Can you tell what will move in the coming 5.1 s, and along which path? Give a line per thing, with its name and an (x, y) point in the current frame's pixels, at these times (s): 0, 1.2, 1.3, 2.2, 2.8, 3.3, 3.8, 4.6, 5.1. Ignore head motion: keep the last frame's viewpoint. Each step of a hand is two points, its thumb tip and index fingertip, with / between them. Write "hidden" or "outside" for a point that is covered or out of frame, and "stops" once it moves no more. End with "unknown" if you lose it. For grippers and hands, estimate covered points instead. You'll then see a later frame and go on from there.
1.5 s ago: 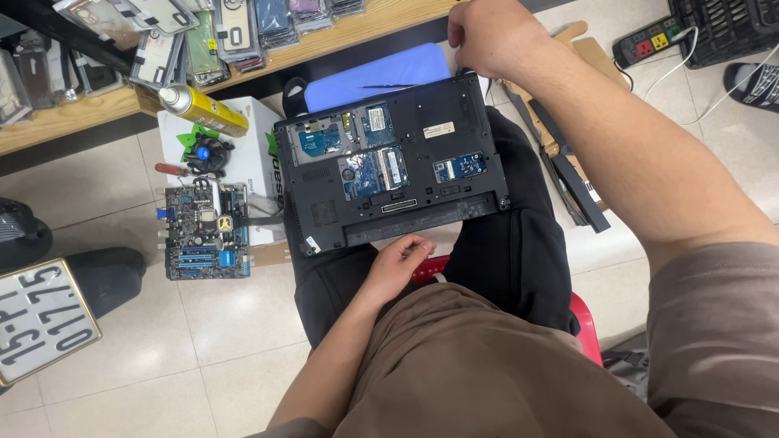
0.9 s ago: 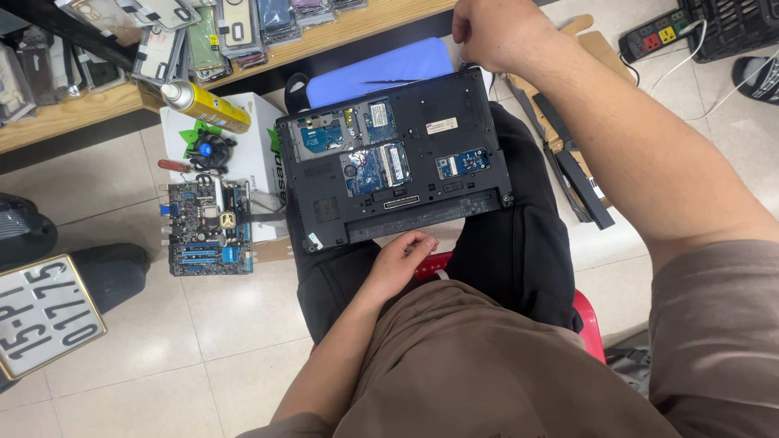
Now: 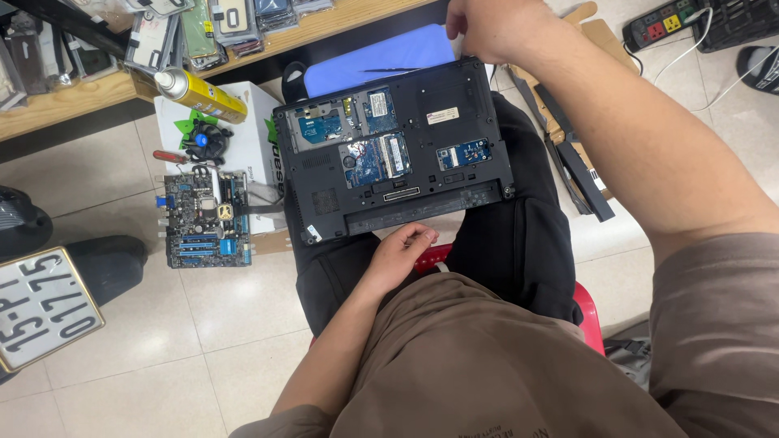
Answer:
silver precision screwdriver: hidden hidden hidden hidden hidden hidden (376, 23) (365, 74) (365, 68)
left hand: (431, 233)/(438, 237) (498, 143)/(462, 60) (490, 154)/(465, 55) (485, 147)/(447, 62) (485, 147)/(447, 62) (485, 147)/(448, 61) (486, 145)/(445, 65) (485, 144)/(447, 71) (486, 143)/(446, 61)
right hand: (476, 43)/(454, 38) (467, 48)/(455, 29) (473, 47)/(454, 28) (476, 19)/(479, 37) (475, 39)/(468, 32) (475, 39)/(468, 33) (387, 28)/(390, 21) (389, 64)/(384, 66) (409, 65)/(410, 59)

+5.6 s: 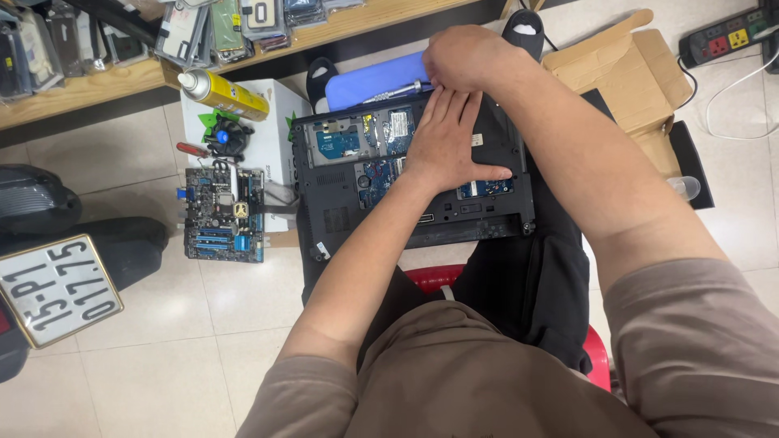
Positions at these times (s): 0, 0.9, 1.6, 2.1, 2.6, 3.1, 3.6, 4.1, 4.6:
black tweezers: hidden (517, 79) (504, 80) (504, 79) (503, 81) (502, 94) stops
right hand: (446, 77)/(438, 82) (529, 84)/(530, 84) (514, 82)/(535, 82) (512, 81)/(539, 81) (538, 84)/(543, 94) (516, 95)/(525, 118) (511, 102)/(522, 115) (523, 106)/(522, 120) (515, 101)/(523, 121)

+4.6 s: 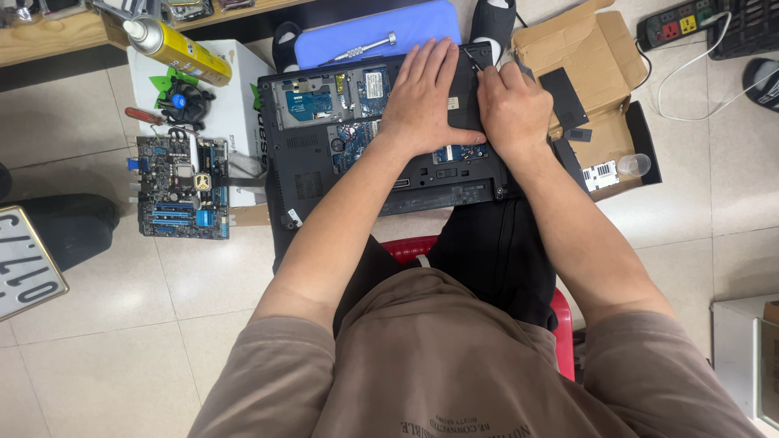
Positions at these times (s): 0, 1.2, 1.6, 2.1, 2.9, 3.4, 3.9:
black tweezers: (473, 61) (476, 59) (475, 58) (463, 123) (416, 193) (411, 186) (387, 169)
small black plastic piece: hidden hidden (462, 46) (415, 80) (361, 142) (360, 150) (369, 159)
left hand: (486, 141)/(455, 45) (460, 54)/(468, 36) (457, 49)/(468, 39) (407, 86)/(414, 74) (357, 140)/(355, 142) (348, 152)/(357, 146) (357, 161)/(365, 154)
right hand: (487, 67)/(494, 88) (485, 72)/(493, 87) (485, 70)/(493, 87) (473, 130)/(468, 130) (426, 198)/(426, 190) (423, 194)/(423, 185) (401, 175)/(400, 174)

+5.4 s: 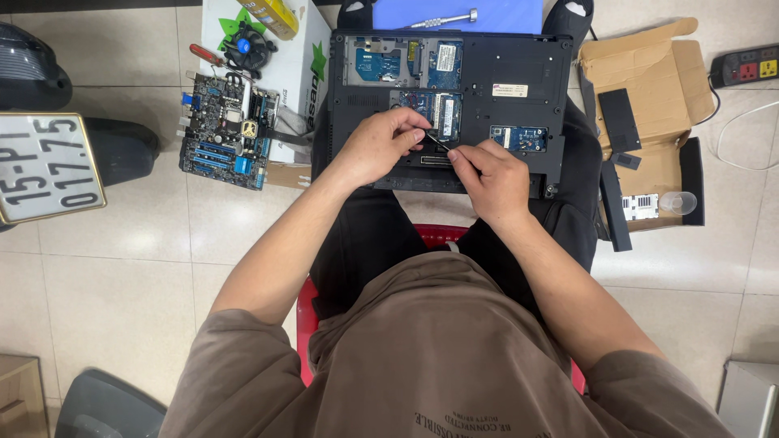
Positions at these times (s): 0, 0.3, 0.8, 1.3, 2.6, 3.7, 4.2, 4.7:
black tweezers: (439, 144) (440, 143) (437, 143) (463, 143) (434, 102) (558, 22) (508, 5) (513, 12)
small black plastic piece: (430, 133) (430, 132) (432, 133) (430, 128) (414, 115) (425, 122) stops
left hand: (419, 133)/(429, 128) (419, 133)/(429, 129) (420, 134)/(430, 127) (420, 129)/(420, 118) (414, 130)/(412, 119) (334, 139)/(334, 131) (317, 150)/(317, 144) (402, 188)/(402, 93)
right hand: (453, 152)/(452, 154) (452, 152)/(452, 154) (451, 153)/(452, 154) (468, 150)/(470, 148) (425, 121)/(428, 115) (562, 34)/(558, 32) (508, 10)/outside (545, 32)/(551, 18)

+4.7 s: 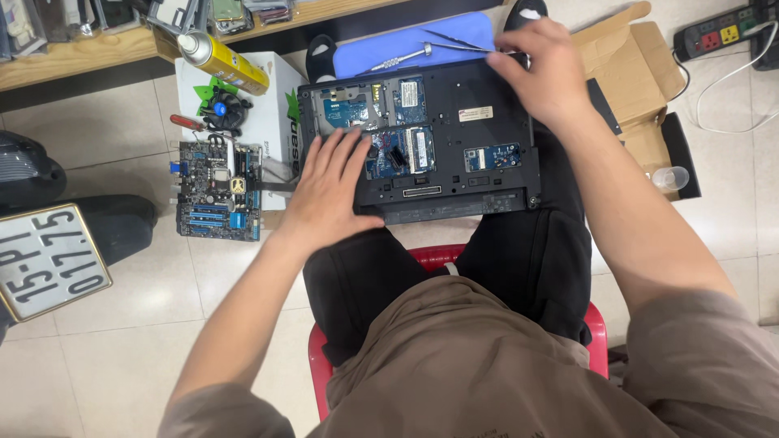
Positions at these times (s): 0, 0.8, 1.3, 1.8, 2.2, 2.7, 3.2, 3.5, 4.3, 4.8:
black tweezers: (460, 43) (463, 48) (463, 48) (463, 48) (463, 48) (463, 48) (463, 48) (463, 48) (473, 16) (526, 17)
left hand: (385, 226)/(368, 138) (381, 201)/(381, 137) (385, 207)/(373, 148) (387, 209)/(373, 148) (389, 214)/(373, 153) (247, 189)/(258, 166) (309, 174)/(308, 168) (309, 188)/(309, 171) (323, 169)/(316, 153) (493, 79)/(487, 47)
right hand: (493, 57)/(497, 43) (522, 146)/(535, 132) (523, 146)/(534, 133) (536, 142)/(537, 133) (532, 141)/(534, 133) (530, 142)/(533, 133) (532, 139)/(537, 133) (526, 93)/(527, 93) (494, 20)/(490, 17) (522, 19)/(533, 7)

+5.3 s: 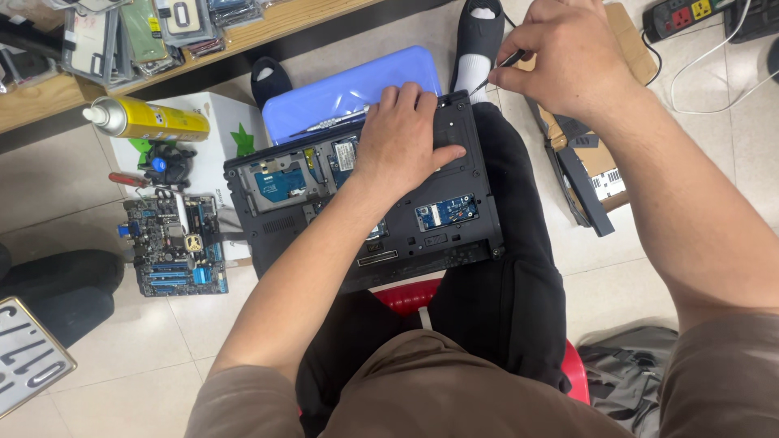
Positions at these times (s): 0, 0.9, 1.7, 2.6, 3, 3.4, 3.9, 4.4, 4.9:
black tweezers: (504, 66) (489, 95) (490, 73) (518, 172) (518, 182) (512, 217) (527, 255) (530, 268) (516, 279)
left hand: (463, 152)/(427, 104) (462, 153)/(428, 106) (463, 152)/(429, 102) (461, 152)/(429, 107) (458, 150)/(430, 107) (470, 209)/(455, 200) (457, 242)/(455, 222) (483, 295)/(474, 281) (458, 257)/(465, 252)
right hand: (490, 76)/(503, 60) (487, 84)/(510, 88) (483, 78)/(492, 78) (520, 171)/(526, 167) (516, 181)/(522, 175) (512, 214)/(521, 208) (527, 249)/(538, 246) (528, 262)/(539, 259) (523, 278)/(530, 278)

